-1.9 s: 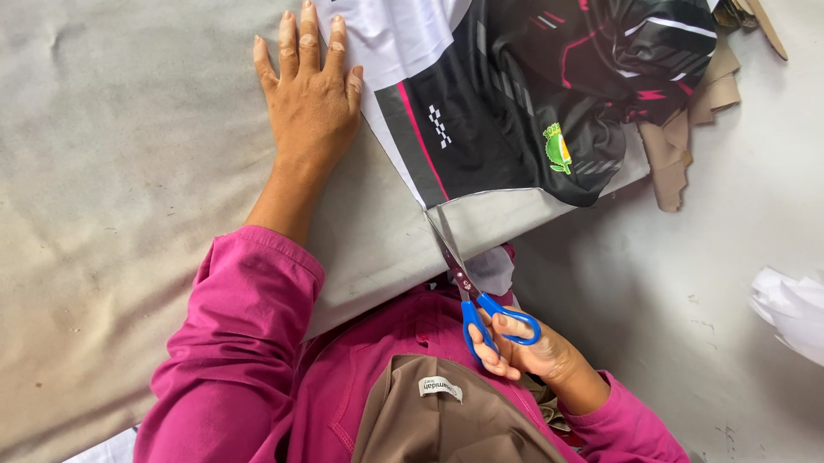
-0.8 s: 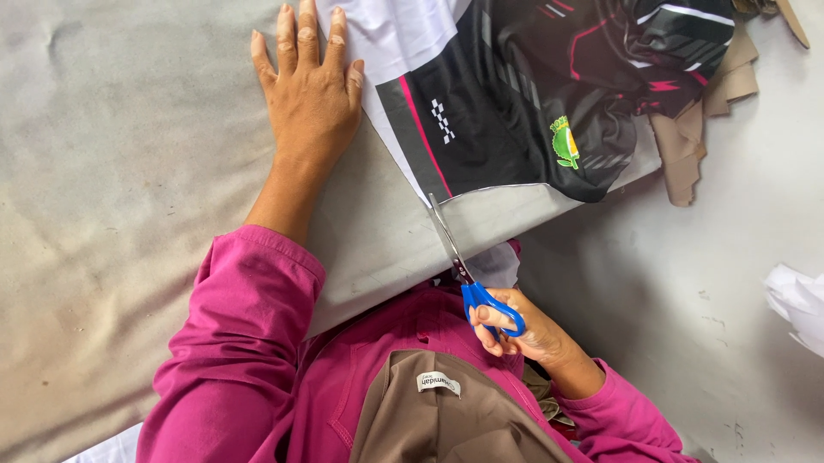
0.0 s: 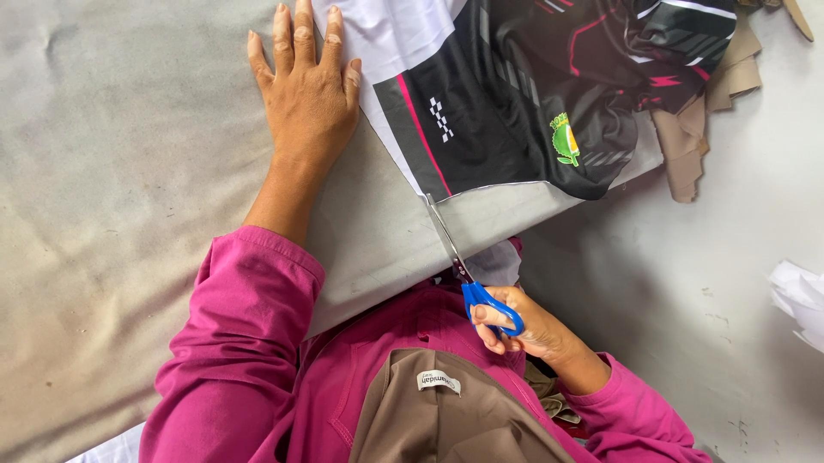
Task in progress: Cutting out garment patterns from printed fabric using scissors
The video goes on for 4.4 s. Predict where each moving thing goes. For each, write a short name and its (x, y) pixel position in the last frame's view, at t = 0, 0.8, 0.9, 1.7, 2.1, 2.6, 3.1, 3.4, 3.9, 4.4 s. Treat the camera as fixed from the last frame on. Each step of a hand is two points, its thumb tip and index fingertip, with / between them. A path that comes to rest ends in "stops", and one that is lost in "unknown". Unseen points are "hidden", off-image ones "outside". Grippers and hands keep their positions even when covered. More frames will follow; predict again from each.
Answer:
blue-handled scissors: (465, 275) (474, 280) (474, 280) (473, 281) (466, 279) (465, 278) (459, 267) (455, 257) (455, 256) (446, 234)
black, pink and white printed jersey fabric: (530, 77) (525, 74) (527, 75) (543, 69) (535, 72) (532, 71) (532, 61) (533, 57) (530, 56) (533, 50)
left hand: (354, 63)/(334, 11) (421, 209)/(420, 199) (420, 207)/(418, 200) (419, 205)/(425, 204) (415, 208)/(419, 207) stops
right hand: (472, 313)/(482, 323) (483, 311)/(485, 330) (482, 311)/(484, 329) (469, 308)/(475, 324) (460, 312)/(470, 325) (456, 312)/(475, 325) (453, 300)/(464, 313) (447, 287)/(458, 302) (447, 287)/(463, 300) (439, 267)/(451, 283)

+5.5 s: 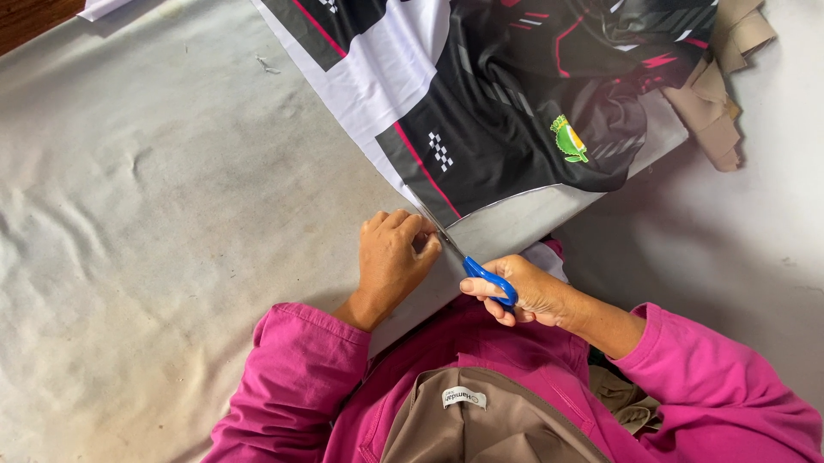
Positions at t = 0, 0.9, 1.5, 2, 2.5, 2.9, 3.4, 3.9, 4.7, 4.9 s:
blue-handled scissors: (460, 253) (448, 240) (440, 231) (435, 227) (434, 224) (429, 217) (425, 210) (424, 210) (453, 212) (466, 203)
black, pink and white printed jersey fabric: (494, 80) (491, 79) (491, 79) (488, 77) (487, 77) (485, 76) (482, 76) (481, 77) (503, 39) (503, 39)
left hand: (432, 240)/(429, 239) (431, 240)/(427, 241) (432, 245)/(427, 243) (434, 247)/(426, 248) (438, 252)/(428, 249) (438, 250)/(426, 250) (436, 251)/(421, 254) (434, 250)/(420, 256) (440, 237)/(427, 238) (378, 189)/(375, 185)
right hand: (458, 287)/(478, 297) (446, 268)/(464, 282) (442, 257)/(459, 275) (438, 254)/(456, 270) (432, 252)/(453, 267) (428, 241)/(447, 258) (423, 233)/(442, 252) (420, 235)/(439, 255) (449, 241)/(462, 261) (449, 251)/(466, 251)

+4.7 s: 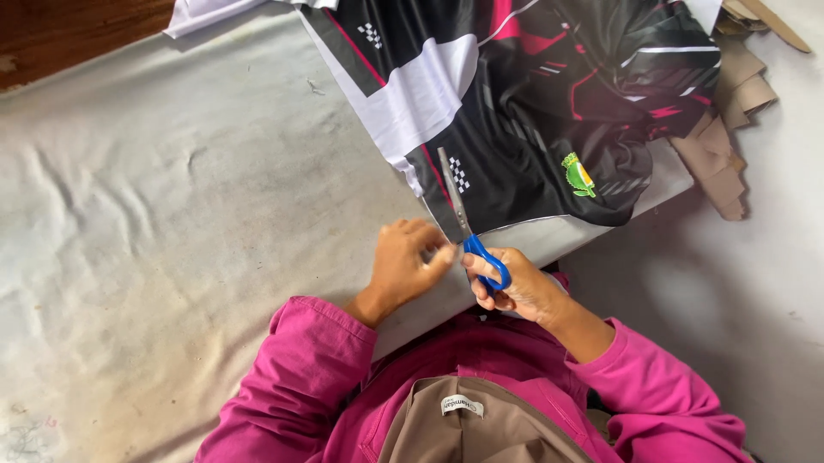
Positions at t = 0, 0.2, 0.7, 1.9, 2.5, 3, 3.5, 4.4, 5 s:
blue-handled scissors: (466, 229) (479, 222) (420, 175) (543, 207) (479, 38) (470, 21) (540, 70) (527, 176) (533, 142)
black, pink and white printed jersey fabric: (515, 100) (515, 100) (515, 100) (437, 146) (387, 104) (375, 104) (372, 121) (366, 124) (373, 129)
left hand: (453, 249)/(440, 250) (401, 201)/(399, 197) (354, 185)/(337, 165) (120, 296)/(103, 289) (295, 105)/(288, 101) (291, 161)/(273, 132) (386, 260)/(369, 222) (463, 241)/(461, 218) (475, 248)/(480, 239)
right hand: (461, 254)/(470, 274) (460, 265)/(475, 267) (441, 219)/(449, 197) (528, 250)/(542, 239) (493, 71)/(510, 51) (465, 68)/(490, 56) (538, 106)/(557, 95) (511, 211)/(536, 196) (540, 172)/(553, 170)

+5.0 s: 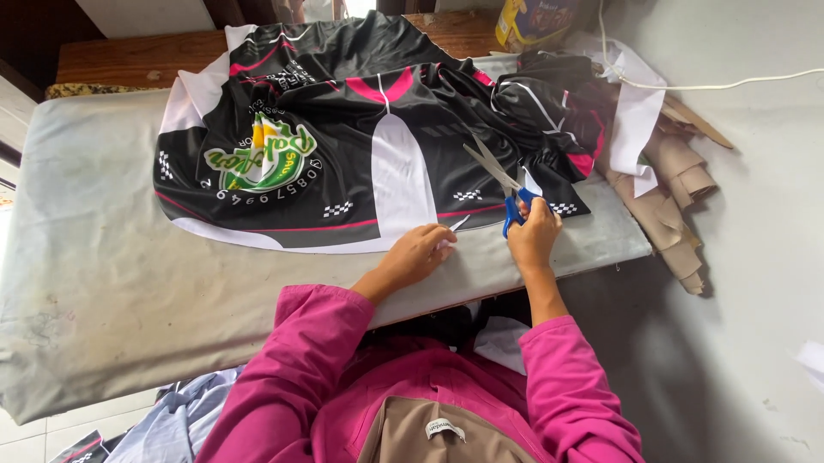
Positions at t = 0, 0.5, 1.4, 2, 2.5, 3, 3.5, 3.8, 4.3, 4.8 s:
blue-handled scissors: (509, 185) (512, 188) (525, 192) (472, 246) (439, 242) (433, 233) (451, 255) (453, 256) (509, 238) (546, 157)
black, pink and white printed jersey fabric: (380, 135) (377, 138) (380, 154) (378, 143) (380, 140) (387, 148) (379, 155) (373, 159) (367, 150) (364, 143)
left hand: (446, 251)/(450, 242) (391, 254)/(393, 249) (399, 240)/(398, 234) (274, 192)/(249, 171) (225, 207)/(212, 189) (225, 219)/(213, 200) unknown
right hand: (514, 211)/(523, 208) (520, 218)/(526, 213) (523, 221)/(535, 220) (481, 260)/(485, 254) (452, 252)/(457, 248) (445, 245)/(453, 245) (473, 257)/(474, 259) (466, 265)/(476, 277) (500, 260)/(515, 262) (545, 182)/(553, 188)

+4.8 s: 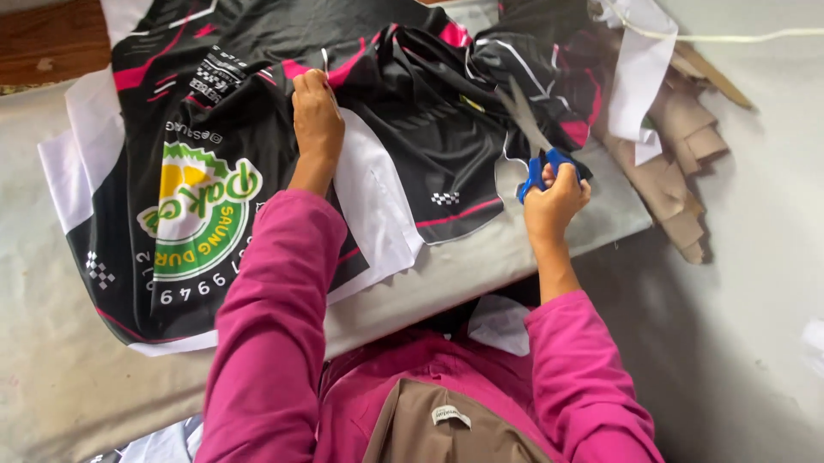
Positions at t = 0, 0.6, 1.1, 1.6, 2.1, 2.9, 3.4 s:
blue-handled scissors: (537, 143) (553, 300) (488, 184) (493, 239) (479, 269) (486, 259) (476, 298)
black, pink and white printed jersey fabric: (322, 148) (334, 154) (351, 168) (339, 166) (334, 174) (331, 182) (328, 185)
left hand: (328, 95)/(327, 92) (432, 282)/(452, 266) (397, 275)/(389, 237) (373, 308)/(372, 273) (301, 334)/(289, 324) (231, 363)/(246, 352) (282, 298)/(282, 293)
right hand: (537, 171)/(546, 179) (517, 322)/(522, 309) (504, 214)/(512, 211) (495, 259)/(507, 266) (490, 298)/(498, 296) (483, 288)/(494, 289) (464, 332)/(471, 324)

